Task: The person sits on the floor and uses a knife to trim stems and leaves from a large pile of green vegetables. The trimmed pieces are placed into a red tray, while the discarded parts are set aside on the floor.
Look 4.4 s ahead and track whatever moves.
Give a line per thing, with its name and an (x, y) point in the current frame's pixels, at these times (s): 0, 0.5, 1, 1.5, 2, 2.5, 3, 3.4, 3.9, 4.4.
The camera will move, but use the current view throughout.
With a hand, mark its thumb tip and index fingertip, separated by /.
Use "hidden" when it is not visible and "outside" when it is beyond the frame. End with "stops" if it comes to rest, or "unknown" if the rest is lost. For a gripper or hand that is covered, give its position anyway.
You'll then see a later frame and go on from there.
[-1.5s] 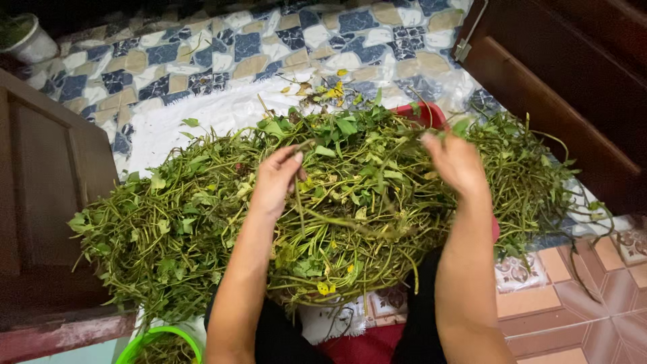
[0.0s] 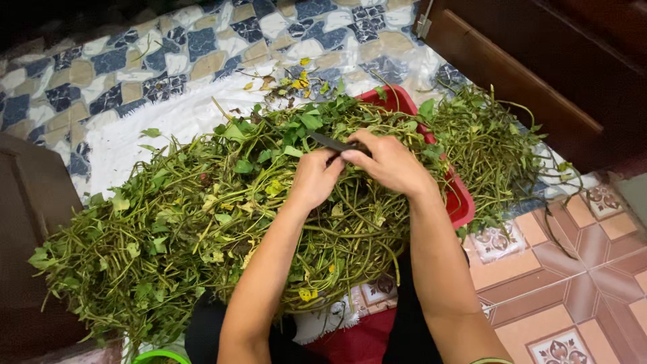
dark-bladed knife: (339, 146) (429, 92) (298, 171) (312, 151) (331, 141) (400, 94) (354, 135) (316, 170) (394, 99) (316, 162)
thin green vine stem: hidden hidden (295, 232) (317, 213) (335, 195) (367, 152) hidden hidden hidden hidden
left hand: (343, 161)/(343, 155) (313, 138)/(315, 135) (291, 175)/(296, 166) (309, 186)/(314, 176) (320, 202)/(327, 183) (329, 213)/(326, 209) (315, 195)/(315, 184) (297, 189)/(286, 168) (330, 202)/(328, 196) (284, 195)/(280, 181)
right hand: (350, 158)/(355, 148) (422, 103)/(441, 70) (306, 181)/(308, 140) (316, 164)/(327, 126) (331, 154)/(344, 127) (399, 108)/(416, 101) (388, 141)/(379, 109) (325, 182)/(328, 167) (391, 104)/(414, 96) (326, 173)/(324, 118)

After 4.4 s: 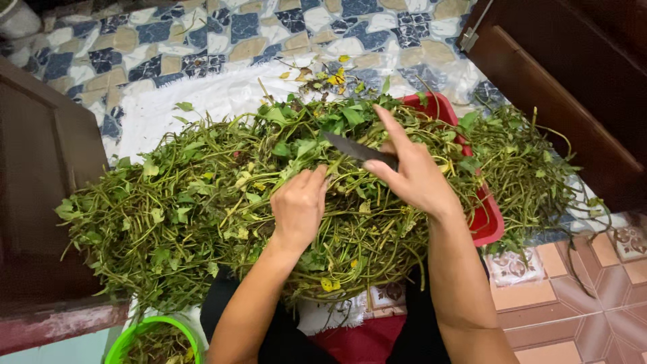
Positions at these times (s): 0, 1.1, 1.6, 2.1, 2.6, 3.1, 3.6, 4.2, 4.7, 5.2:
dark-bladed knife: (364, 153) (352, 146) (351, 136) (354, 149) (353, 145) hidden hidden (387, 130) (379, 130) (372, 130)
thick green vine stem: hidden (326, 151) (364, 135) (380, 145) (353, 135) hidden hidden hidden hidden hidden
left hand: (325, 180)/(324, 166) (295, 167)/(299, 159) (308, 166)/(316, 169) (303, 174)/(305, 165) (298, 158)/(307, 154) (330, 177)/(334, 174) (303, 183)/(303, 169) (320, 176)/(295, 140) (313, 167)/(321, 162) (326, 170)/(329, 164)
right hand: (372, 165)/(380, 111) (363, 161)/(358, 133) (362, 153)/(353, 124) (368, 163)/(363, 147) (367, 160)/(370, 137) (479, 113)/(537, 85) (398, 138)/(393, 128) (393, 137)/(386, 134) (406, 131)/(403, 112) (378, 144)/(385, 119)

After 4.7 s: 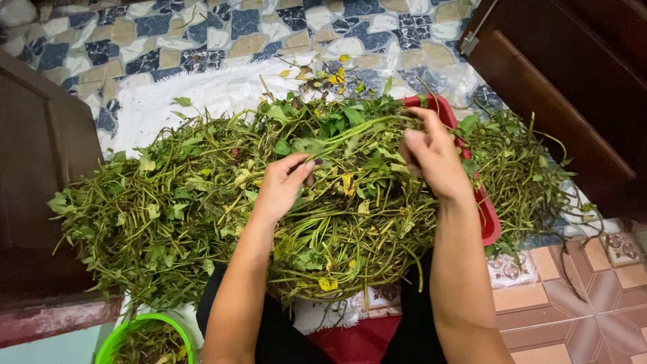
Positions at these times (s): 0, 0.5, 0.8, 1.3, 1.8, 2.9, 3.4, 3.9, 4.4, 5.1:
dark-bladed knife: (378, 130) (371, 130) (357, 146) (337, 168) hidden (337, 170) (350, 177) (353, 156) (358, 162) hidden
leafy green vine sprig: (354, 131) (341, 146) (374, 149) hidden hidden hidden hidden hidden hidden hidden
green stem with brown end: hidden hidden hidden hidden hidden (290, 150) (297, 128) (303, 105) (360, 139) (555, 147)
left hand: (311, 166)/(319, 161) (325, 170)/(327, 164) (342, 177)/(342, 170) (330, 174)/(331, 170) (330, 211)/(326, 204) (280, 157)/(281, 146) (248, 147)/(228, 117) (363, 196)/(370, 181) (328, 183)/(341, 181) (334, 185)/(342, 193)
right hand: (405, 132)/(402, 113) (377, 144)/(384, 119) (403, 126)/(411, 112) (367, 168)/(362, 141) (471, 114)/(505, 97) (342, 169)/(341, 177) (336, 182)/(349, 184) (367, 146)/(344, 159) (369, 175)/(359, 131) (487, 96)/(528, 84)

